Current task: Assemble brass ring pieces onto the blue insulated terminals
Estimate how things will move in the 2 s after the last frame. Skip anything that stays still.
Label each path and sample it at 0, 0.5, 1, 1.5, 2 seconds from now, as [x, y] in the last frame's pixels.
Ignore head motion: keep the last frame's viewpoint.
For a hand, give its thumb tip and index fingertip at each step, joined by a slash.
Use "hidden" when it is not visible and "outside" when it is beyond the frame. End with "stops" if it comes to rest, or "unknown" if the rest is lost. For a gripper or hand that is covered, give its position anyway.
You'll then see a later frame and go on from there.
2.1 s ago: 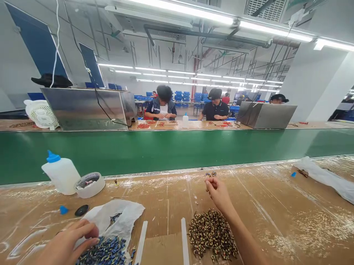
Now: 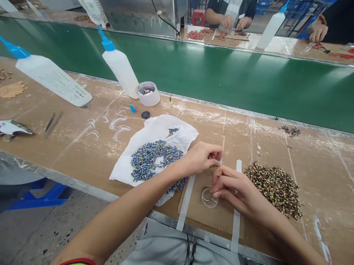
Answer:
thin wooden toothpick: [212, 196] [229, 174] [230, 161] stops
left hand: [217, 163]/[218, 164] [225, 170]/[221, 166] [229, 171]/[222, 166] stops
right hand: [213, 191]/[214, 198] [235, 168]/[235, 168] [239, 160]/[239, 159] [237, 162]/[236, 161] [243, 161]/[244, 160]

